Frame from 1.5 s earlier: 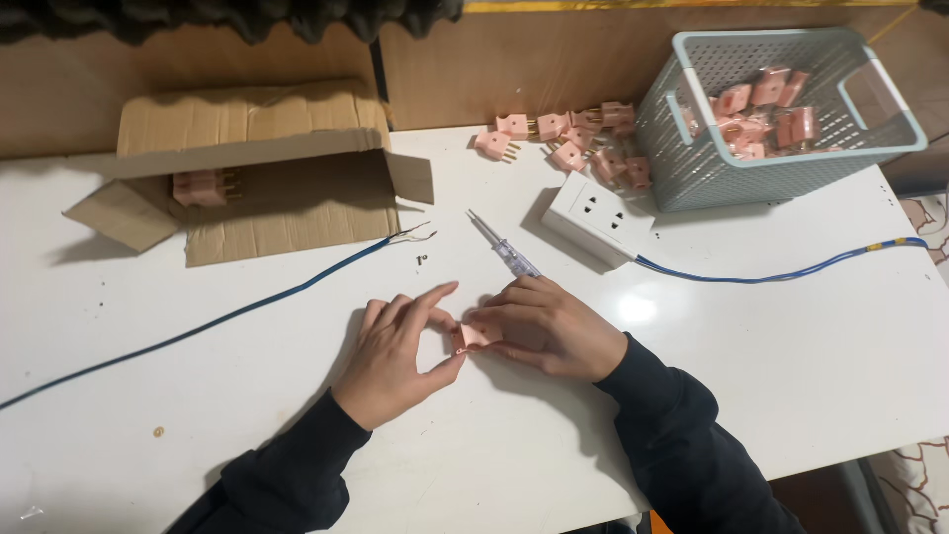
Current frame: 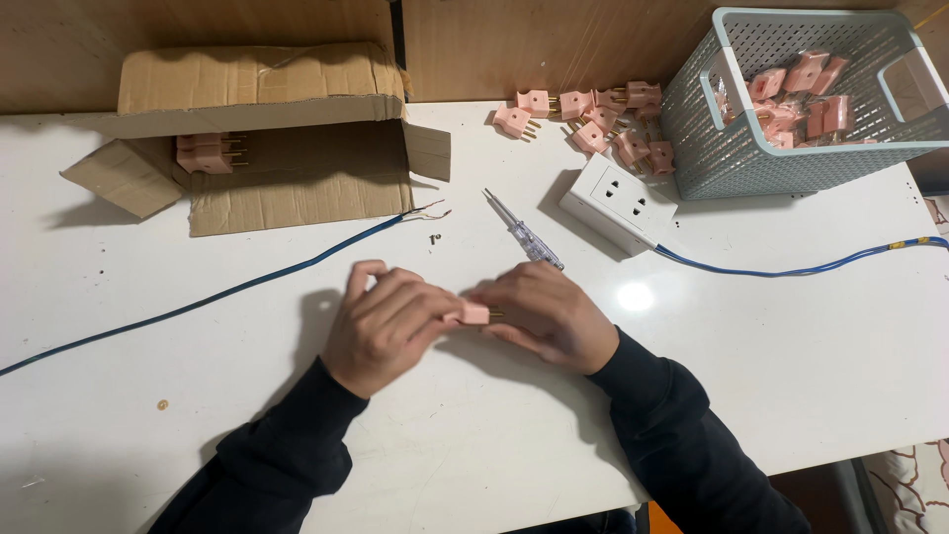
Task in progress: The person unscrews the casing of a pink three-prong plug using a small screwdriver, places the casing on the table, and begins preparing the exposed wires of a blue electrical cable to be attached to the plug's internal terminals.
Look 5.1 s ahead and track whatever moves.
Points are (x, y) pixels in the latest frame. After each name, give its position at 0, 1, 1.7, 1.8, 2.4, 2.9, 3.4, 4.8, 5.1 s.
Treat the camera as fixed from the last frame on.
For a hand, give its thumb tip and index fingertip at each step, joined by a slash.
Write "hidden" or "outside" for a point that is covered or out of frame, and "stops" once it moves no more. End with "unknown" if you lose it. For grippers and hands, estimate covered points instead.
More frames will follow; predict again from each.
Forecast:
pink plug: (473, 313) (429, 274) (451, 292) (451, 283) (397, 245) (435, 253) (443, 259) (416, 239) (406, 237)
small clear-handled screwdriver: (525, 236) (525, 236) (525, 236) (525, 236) (525, 236) (525, 236) (525, 236) (513, 245) (485, 290)
left hand: (462, 313)/(455, 308) (406, 274)/(416, 290) (435, 296)/(439, 308) (441, 291)/(450, 291) (385, 253)/(384, 235) (429, 267)/(439, 249) (437, 279)/(443, 259) (404, 257)/(409, 240) (399, 251)/(399, 231)
right hand: (482, 328)/(472, 297) (479, 238)/(480, 237) (454, 294)/(464, 272) (454, 290)/(463, 261) (440, 243)/(442, 235) (453, 274)/(457, 267) (460, 271)/(459, 268) (524, 259)/(529, 241) (503, 292)/(499, 280)

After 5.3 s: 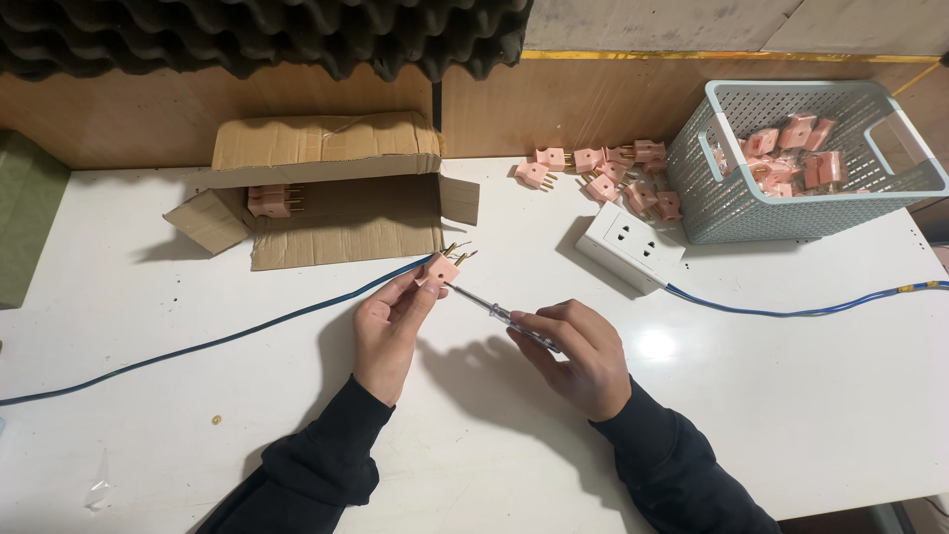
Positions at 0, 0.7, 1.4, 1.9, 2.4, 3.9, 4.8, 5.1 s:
pink plug: (440, 271) (444, 274) (441, 287) (467, 311) (475, 326) (488, 339) (480, 318) (481, 316)
small clear-handled screwdriver: (506, 316) (499, 313) (508, 312) (494, 324) (508, 329) (517, 330) (514, 345) (516, 350)
left hand: (432, 285)/(428, 268) (438, 288)/(434, 273) (445, 302)/(432, 300) (454, 317)/(456, 329) (459, 332)/(460, 344) (469, 356)/(468, 359) (464, 334)/(454, 341) (468, 336)/(458, 340)
right hand: (517, 326)/(513, 317) (521, 329)/(502, 327) (516, 328)/(517, 321) (499, 338)/(510, 322) (506, 339)/(515, 325) (518, 330)/(517, 323) (527, 345)/(518, 370) (525, 346)/(522, 383)

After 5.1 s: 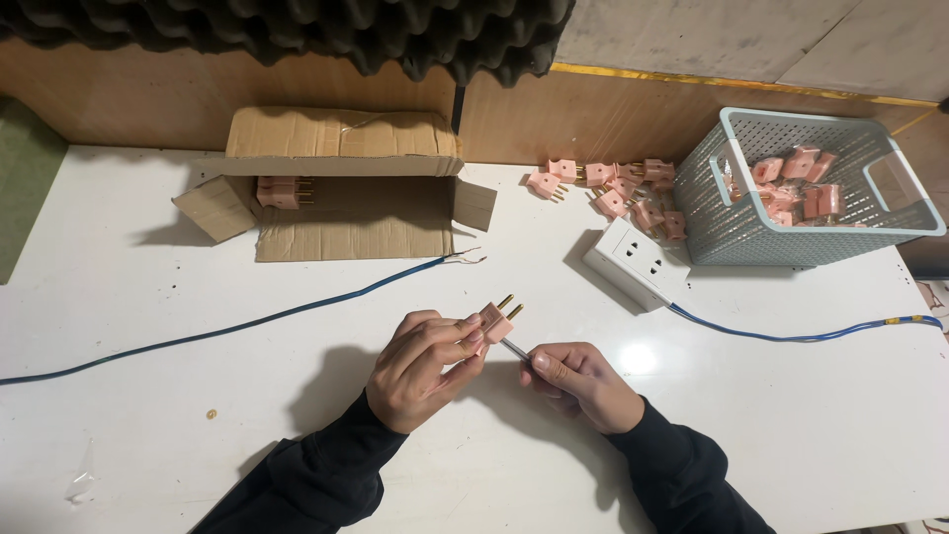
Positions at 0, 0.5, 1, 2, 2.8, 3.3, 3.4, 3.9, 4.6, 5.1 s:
pink plug: (492, 322) (498, 331) (508, 309) (273, 203) (282, 200) stops
small clear-handled screwdriver: (526, 357) (544, 316) (547, 317) (551, 319) (551, 319) (551, 319) (551, 319) (551, 319) (551, 319) (543, 317)
pink plug with prongs: (609, 203) (609, 203) (609, 203) (609, 203) (609, 203) (609, 203) (609, 203) (609, 203) (597, 201) (471, 277)
left hand: (483, 341)/(474, 345) (480, 339)/(485, 346) (484, 327)/(476, 281) (454, 339)/(439, 285) (452, 321)/(439, 276) (468, 313)/(445, 261) (469, 309)/(451, 259) (467, 292)/(459, 253) (488, 296)/(485, 260) (462, 279)/(479, 267)
right hand: (535, 354)/(528, 391) (546, 326)/(547, 305) (513, 322)/(513, 288) (282, 212)/(291, 193) (322, 273)/(323, 264) (588, 323)/(579, 314) (592, 322)/(585, 314) (631, 232)/(637, 222) (584, 214)/(597, 184) (538, 318)/(553, 276)

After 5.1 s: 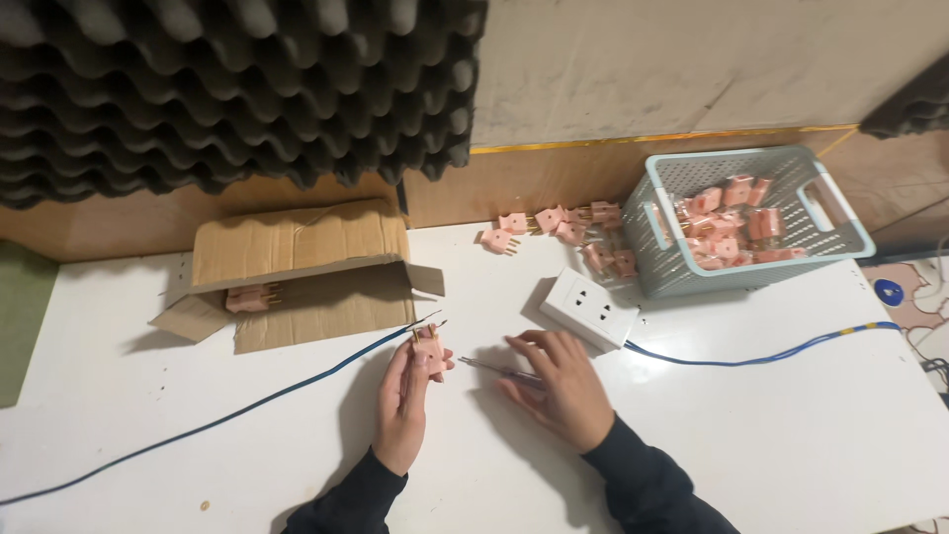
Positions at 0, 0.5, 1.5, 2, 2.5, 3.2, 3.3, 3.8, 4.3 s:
small clear-handled screwdriver: (507, 374) (539, 344) (532, 395) (523, 396) (510, 395) (503, 394) (503, 391) (510, 395) (512, 393)
pink plug with prongs: (430, 352) (454, 368) (488, 402) (487, 403) (485, 402) (487, 401) stops
left hand: (420, 357)/(439, 338) (465, 379)/(439, 333) (503, 417)/(485, 397) (501, 414)/(484, 393) (501, 413)/(489, 388) stops
right hand: (498, 380)/(507, 340) (545, 354)/(539, 341) (528, 401)/(530, 379) (518, 404)/(523, 375) (515, 398)/(508, 369) (502, 388)/(486, 379) (505, 388)/(488, 374) (520, 393)/(501, 371) (525, 394)/(509, 369)

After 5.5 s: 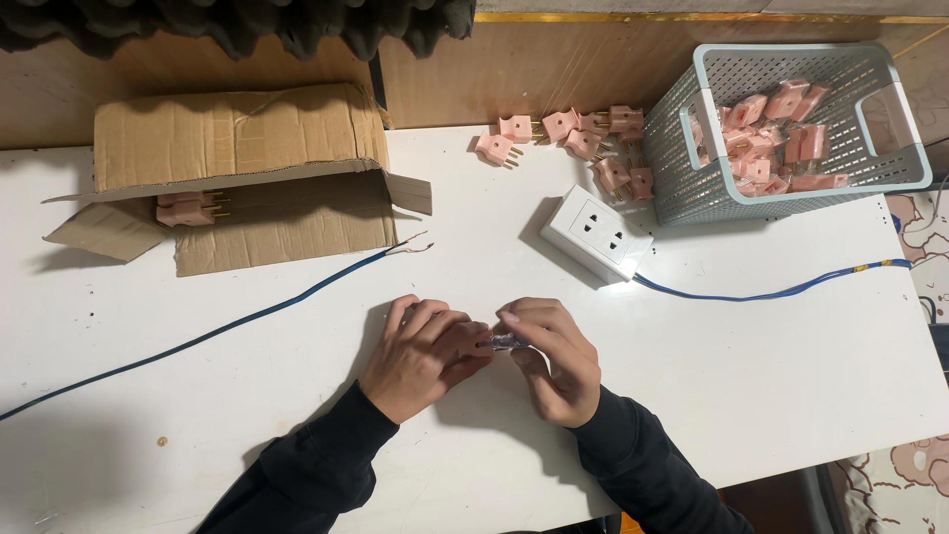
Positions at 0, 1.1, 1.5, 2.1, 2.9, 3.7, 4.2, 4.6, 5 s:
small clear-handled screwdriver: (503, 343) (501, 345) (503, 340) (501, 346) (504, 341) (537, 317) (568, 303) (521, 340) (515, 348)
left hand: (490, 358)/(480, 336) (486, 359)/(480, 332) (488, 356)/(481, 332) (487, 355)/(477, 333) (486, 355)/(478, 333) (486, 351)/(476, 331) (476, 340)/(480, 309) (472, 348)/(476, 318) (471, 357)/(472, 323)
right hand: (518, 349)/(502, 320) (505, 352)/(497, 327) (516, 348)/(498, 317) (501, 354)/(496, 328) (514, 346)/(500, 318) (558, 322)/(571, 290) (552, 310)/(553, 278) (481, 353)/(487, 320) (477, 359)/(484, 325)

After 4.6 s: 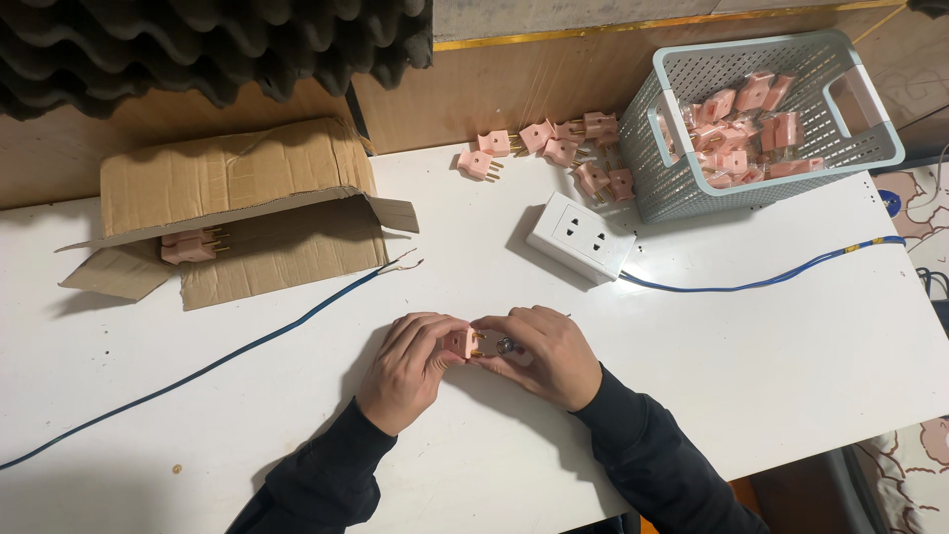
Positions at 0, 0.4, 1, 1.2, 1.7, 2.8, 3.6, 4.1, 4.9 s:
small clear-handled screwdriver: (510, 344) (505, 353) (507, 326) (485, 337) (491, 357) (517, 321) (558, 333) (515, 371) (547, 331)
pink plug with prongs: (463, 344) (459, 348) (457, 339) (458, 344) (461, 341) (449, 322) (390, 324) (374, 320) (432, 352)
pink plug casing half: hidden hidden hidden hidden hidden (488, 319) (445, 323) stops
left hand: (464, 356)/(465, 326) (463, 364)/(463, 332) (466, 343)/(459, 323) (450, 340)/(460, 330) (460, 342)/(462, 326) (462, 340)/(444, 307) (369, 309)/(390, 281) (393, 319)/(368, 269) (449, 362)/(447, 327)
right hand: (473, 360)/(477, 327) (470, 366)/(474, 333) (468, 346)/(480, 307) (447, 361)/(464, 321) (453, 357)/(461, 319) (500, 332)/(492, 309) (584, 291)/(552, 302) (535, 386)/(530, 366) (560, 352)/(557, 334)

